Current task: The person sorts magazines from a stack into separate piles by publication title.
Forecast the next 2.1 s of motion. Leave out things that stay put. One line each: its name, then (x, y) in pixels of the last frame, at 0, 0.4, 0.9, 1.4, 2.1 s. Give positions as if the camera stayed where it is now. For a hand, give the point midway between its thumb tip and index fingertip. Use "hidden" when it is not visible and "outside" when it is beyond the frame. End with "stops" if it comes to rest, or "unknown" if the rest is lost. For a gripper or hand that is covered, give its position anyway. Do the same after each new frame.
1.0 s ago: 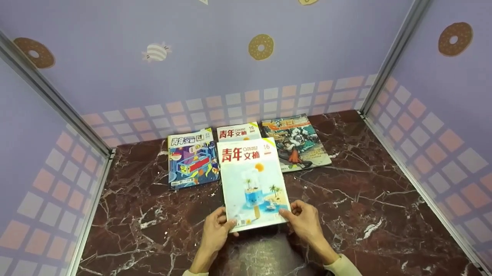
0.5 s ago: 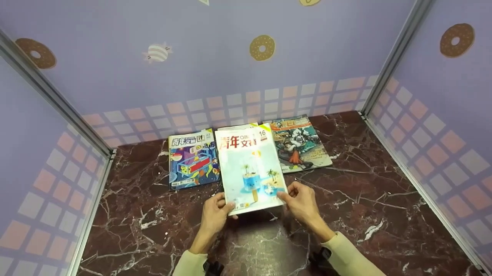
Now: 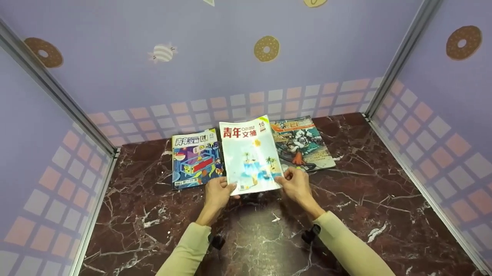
left hand: (232, 178) (230, 171) (226, 167) stops
right hand: (276, 175) (271, 167) (268, 160) stops

